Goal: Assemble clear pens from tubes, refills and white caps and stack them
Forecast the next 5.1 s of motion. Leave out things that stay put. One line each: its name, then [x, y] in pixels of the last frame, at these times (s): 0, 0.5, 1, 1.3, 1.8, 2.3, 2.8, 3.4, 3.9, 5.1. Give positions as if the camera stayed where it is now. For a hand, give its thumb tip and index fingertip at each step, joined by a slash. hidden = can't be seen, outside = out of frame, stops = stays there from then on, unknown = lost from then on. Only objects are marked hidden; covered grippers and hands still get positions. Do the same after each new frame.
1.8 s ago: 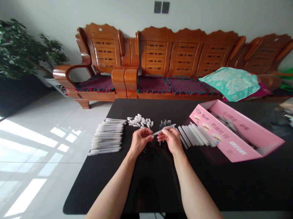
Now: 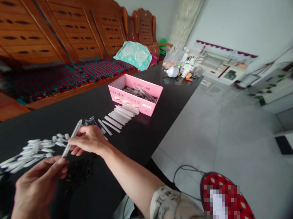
clear pen tube: [72, 139] [82, 141] [85, 142] [82, 142] [78, 134] [78, 135] [80, 135] [83, 135] [85, 134] [73, 151]
white pen cap: hidden hidden hidden hidden hidden hidden hidden hidden [15, 170] [23, 166]
right hand: [57, 146]/[71, 142] [70, 149]/[80, 146] [72, 150]/[82, 147] [69, 148]/[79, 146] [67, 138]/[71, 138] [68, 140]/[72, 138] [70, 140]/[75, 139] [72, 140]/[77, 139] [75, 138]/[79, 138] [67, 155]/[67, 157]

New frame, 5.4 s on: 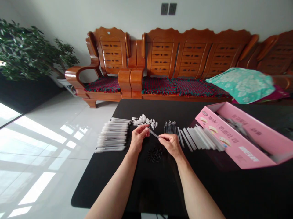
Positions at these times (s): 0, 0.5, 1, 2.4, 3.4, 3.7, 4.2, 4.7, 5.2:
clear pen tube: [157, 136] [157, 136] [156, 135] [110, 149] stops
clear pen tube: [181, 137] [181, 137] [181, 137] [180, 134] [181, 129] [178, 129] [179, 129] [188, 128] [187, 128]
thin pen refill: hidden hidden [165, 134] [165, 134] [164, 136] [164, 132] [157, 125] [163, 131] [165, 133]
left hand: [149, 129]/[149, 126] [151, 128]/[151, 128] [152, 128]/[152, 126] [100, 128]/[100, 126] [164, 142]/[162, 141] [162, 143]/[160, 143] [151, 134]/[152, 134] [153, 135]/[154, 135] [155, 135]/[155, 136]
right hand: [159, 138]/[157, 139] [158, 138]/[157, 141] [160, 137]/[159, 140] [178, 131]/[176, 132] [180, 129]/[180, 132] [177, 130]/[177, 133] [179, 129]/[179, 130] [187, 129]/[187, 129] [185, 129]/[185, 130]

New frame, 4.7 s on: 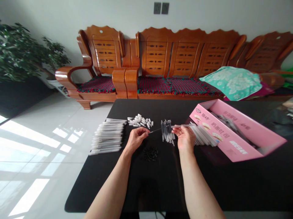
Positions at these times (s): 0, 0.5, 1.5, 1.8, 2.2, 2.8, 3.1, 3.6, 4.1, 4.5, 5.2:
clear pen tube: [182, 126] [181, 126] [165, 131] [172, 128] [171, 129] [170, 129] [170, 129] [167, 129] stops
small black pen tip: hidden hidden hidden hidden [152, 146] [150, 133] [151, 133] stops
left hand: [149, 134]/[150, 134] [150, 134]/[150, 135] [159, 139]/[157, 132] [149, 133]/[149, 133] [151, 146]/[155, 146] [151, 134]/[152, 131] [151, 133]/[152, 133] [153, 134]/[152, 134] [154, 134]/[153, 135] [155, 134]/[153, 135] [154, 132]/[154, 138]
right hand: [181, 126]/[182, 127] [179, 127]/[179, 127] [165, 132]/[165, 130] [173, 130]/[172, 128] [173, 129]/[172, 127] [171, 130]/[171, 128] [171, 130]/[171, 128] [167, 129]/[168, 128] stops

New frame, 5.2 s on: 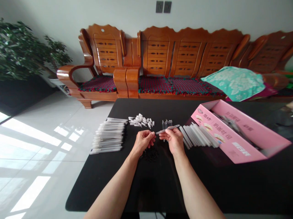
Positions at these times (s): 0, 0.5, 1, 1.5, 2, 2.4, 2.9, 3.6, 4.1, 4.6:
left hand: [156, 132]/[155, 138] [157, 134]/[155, 136] [155, 131]/[156, 137] [155, 131]/[155, 135] [158, 134]/[155, 137] [155, 131]/[157, 138] [159, 135]/[156, 138] [158, 135]/[156, 138] [152, 131]/[155, 125] [146, 131]/[152, 127]

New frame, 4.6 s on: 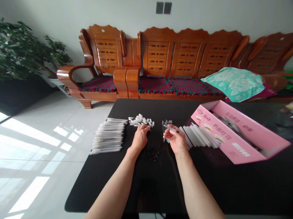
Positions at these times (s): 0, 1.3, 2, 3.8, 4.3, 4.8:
clear pen tube: [172, 129] [164, 131] [164, 132] [103, 149] [104, 151] [105, 152]
white pen cap: [148, 127] [149, 130] [152, 133] hidden hidden hidden
clear pen tube: [185, 140] [185, 140] [185, 140] [185, 140] [181, 135] [179, 131]
left hand: [146, 131]/[152, 128] [149, 128]/[147, 129] [153, 131]/[151, 134] [91, 128]/[93, 127] [91, 128]/[94, 128] [126, 122]/[126, 119]
right hand: [170, 130]/[169, 126] [167, 129]/[166, 129] [165, 129]/[164, 130] [172, 127]/[170, 125] [182, 136]/[182, 137] [179, 128]/[178, 129]

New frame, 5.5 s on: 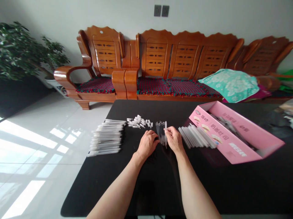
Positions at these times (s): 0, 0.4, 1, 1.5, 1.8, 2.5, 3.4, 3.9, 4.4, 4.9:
clear pen tube: [166, 132] [165, 133] [170, 130] [183, 127] [181, 127] [165, 131] [172, 129] [167, 130] stops
thin pen refill: [157, 133] [154, 131] [155, 129] [162, 132] [164, 133] [163, 133] hidden hidden hidden hidden
small black pen tip: hidden hidden hidden hidden hidden hidden [152, 141] [152, 135] stops
left hand: [160, 140]/[160, 138] [154, 138]/[156, 134] [151, 135]/[152, 132] [153, 140]/[156, 139] [153, 141]/[156, 139] [159, 138]/[156, 133] [153, 143]/[153, 144] [153, 135]/[153, 135] stops
right hand: [166, 130]/[165, 131] [166, 130]/[164, 131] [171, 127]/[171, 129] [184, 126]/[184, 125] [182, 126]/[182, 125] [166, 131]/[167, 129] [173, 129]/[173, 128] [168, 130]/[169, 128] stops

